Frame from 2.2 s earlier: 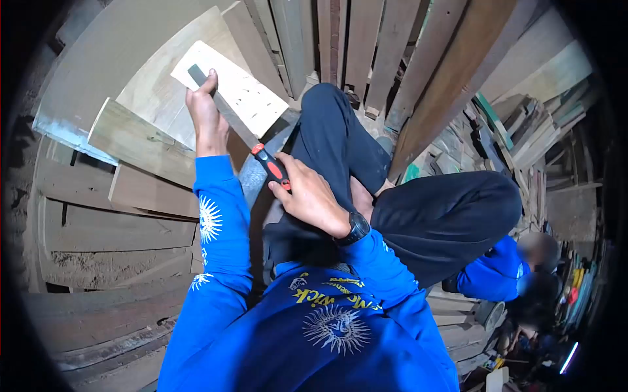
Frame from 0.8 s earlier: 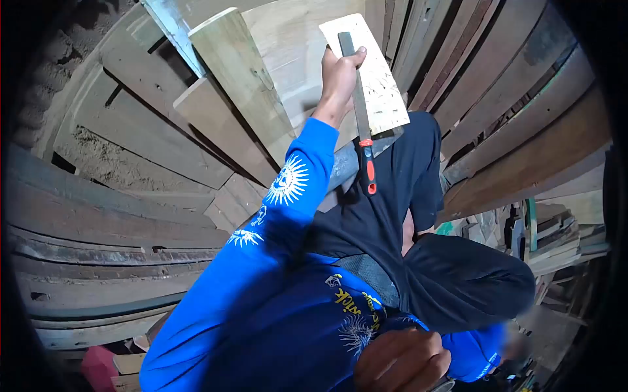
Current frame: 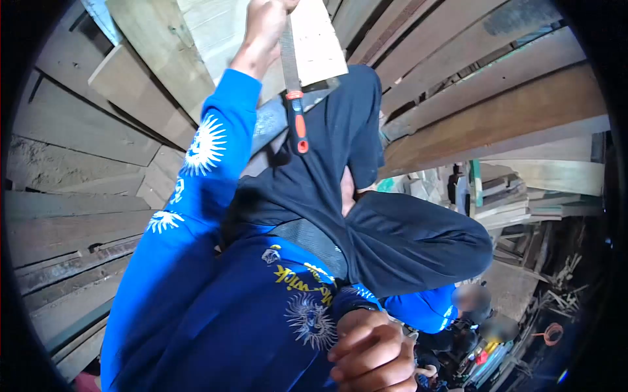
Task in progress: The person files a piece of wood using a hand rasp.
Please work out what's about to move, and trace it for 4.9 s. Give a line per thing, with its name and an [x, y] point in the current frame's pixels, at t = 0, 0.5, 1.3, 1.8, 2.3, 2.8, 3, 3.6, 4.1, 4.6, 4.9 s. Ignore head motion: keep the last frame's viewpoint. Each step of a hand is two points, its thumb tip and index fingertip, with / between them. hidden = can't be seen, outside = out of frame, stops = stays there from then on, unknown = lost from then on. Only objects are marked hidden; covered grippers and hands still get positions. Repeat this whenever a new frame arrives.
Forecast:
small pale wooden board: [307, 29] [308, 41] [306, 39] [312, 43] [310, 43] [311, 46] [313, 47] [314, 48] [313, 48] [313, 46] [308, 40]
right hand: outside/[372, 391] outside/[379, 385] outside/[384, 384] outside/[388, 390] outside/[371, 379] outside/[376, 384] outside/[377, 385] outside/[372, 387] outside/[368, 384] outside/[383, 384] outside/[387, 384]

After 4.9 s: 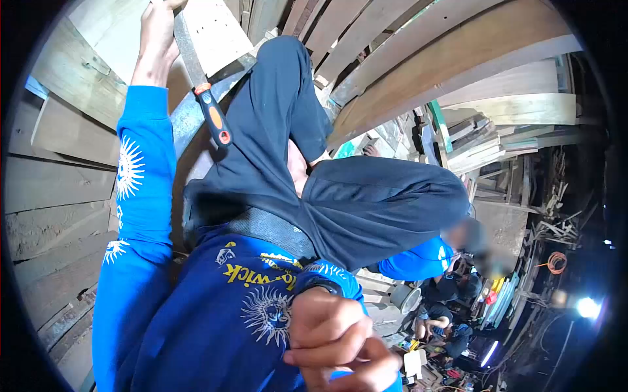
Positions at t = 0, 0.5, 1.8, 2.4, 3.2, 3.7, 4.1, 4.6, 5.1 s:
small pale wooden board: [210, 28] [205, 24] [198, 18] [196, 21] [197, 23] [197, 21] [199, 18] [199, 19] [205, 26]
right hand: outside/[348, 382] [257, 343]/[274, 339] outside outside outside [283, 125]/[301, 95] [261, 146]/[253, 130] [212, 190]/[215, 180] [218, 174]/[217, 178]

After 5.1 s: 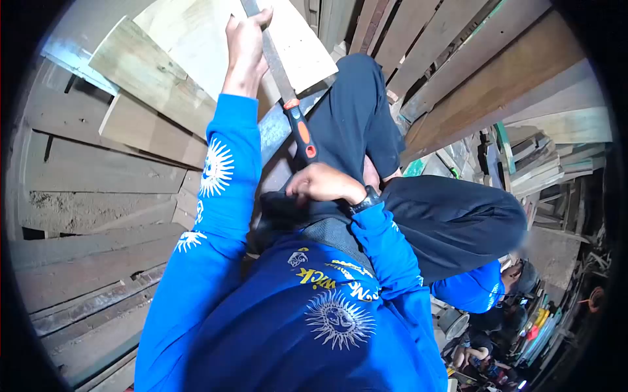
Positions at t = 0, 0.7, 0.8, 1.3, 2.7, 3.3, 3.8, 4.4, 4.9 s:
flat rasp with red and black handle: [280, 76] [285, 76] [289, 75] [347, 72] [338, 56] [340, 70] [343, 85] [345, 90] [432, 88]
small pale wooden board: [286, 43] [289, 37] [292, 35] [285, 24] [302, 24] [295, 25] [310, 30] [278, 38] [244, 41]
left hand: [266, 6]/[269, 2] outside outside outside outside outside [321, 10]/[308, 7] [268, 11]/[263, 5] [197, 16]/[213, 4]
right hand: [298, 183]/[296, 186] [309, 125]/[308, 125] [306, 126]/[311, 127] [340, 131]/[342, 137] [327, 112]/[321, 115] [326, 137]/[333, 142] [325, 150]/[321, 149] [334, 160]/[335, 156] [400, 124]/[410, 120]

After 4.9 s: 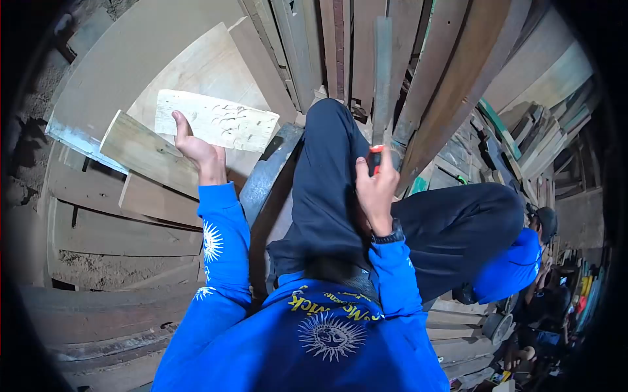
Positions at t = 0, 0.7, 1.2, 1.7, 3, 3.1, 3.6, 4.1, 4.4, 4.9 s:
flat rasp with red and black handle: [380, 113] [357, 119] [321, 122] [308, 144] [284, 137] [270, 136] [263, 138] [260, 140] [236, 121] [236, 119]
small pale wooden board: [215, 122] [217, 122] [251, 139] [243, 140] [260, 135] [242, 129] [245, 126] [246, 131] [249, 129] [252, 127]
left hand: [173, 110]/[184, 95] [174, 110]/[187, 94] [212, 97]/[241, 74] [200, 104]/[228, 89] [259, 147]/[257, 124] [247, 140]/[247, 122] [257, 131]/[252, 123] [262, 135]/[255, 122] [270, 133]/[264, 115] [271, 134]/[266, 121]
right hand: [360, 157]/[369, 150] [359, 162]/[364, 154] [330, 186]/[324, 184] [321, 203]/[321, 199] [313, 199]/[317, 195] [306, 197]/[311, 194] [295, 196]/[296, 189] [293, 193]/[297, 188] [282, 184]/[285, 174] [289, 182]/[290, 168]

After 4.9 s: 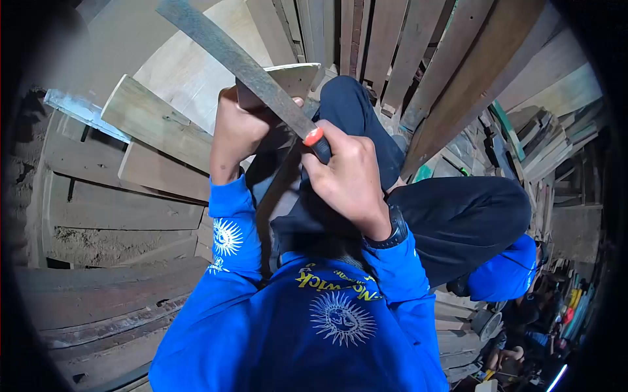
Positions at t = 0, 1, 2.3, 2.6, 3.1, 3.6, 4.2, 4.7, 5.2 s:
flat rasp with red and black handle: [260, 83] [244, 97] [252, 95] [251, 94] [244, 96] [258, 92] [275, 83] [263, 92] [272, 93]
small pale wooden board: [277, 93] [269, 101] [273, 96] [266, 91] [255, 93] [256, 98] [266, 94] [260, 91] [265, 93]
left hand: [298, 103]/[292, 89] [299, 104]/[288, 85] [302, 104]/[291, 81] [290, 96]/[281, 82] [280, 95]/[269, 79] [279, 100]/[269, 87] [282, 96]/[275, 89] [282, 94]/[275, 90] [288, 95]/[280, 92]
right hand: [313, 154]/[314, 140] [297, 159]/[302, 141] [299, 156]/[302, 139] [298, 151]/[299, 137] [291, 154]/[292, 136] [296, 154]/[297, 139] [295, 151]/[300, 139] [293, 155]/[296, 141] [302, 153]/[304, 142]

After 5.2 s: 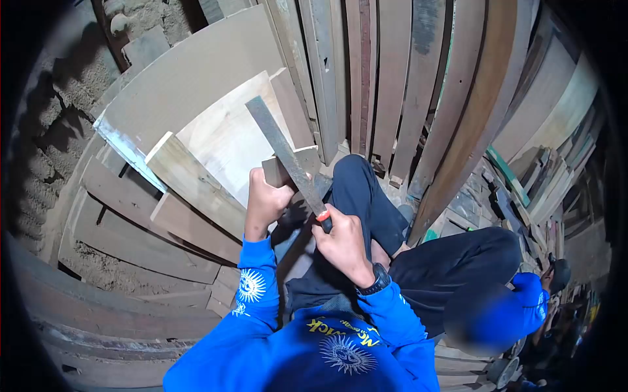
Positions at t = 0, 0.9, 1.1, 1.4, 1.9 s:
flat rasp with red and black handle: [295, 171] [290, 157] [300, 172] [294, 161] [294, 158]
right hand: [317, 220]/[319, 212] [316, 213]/[318, 199] [320, 222]/[322, 210] [320, 214]/[324, 205] [319, 213]/[322, 200]

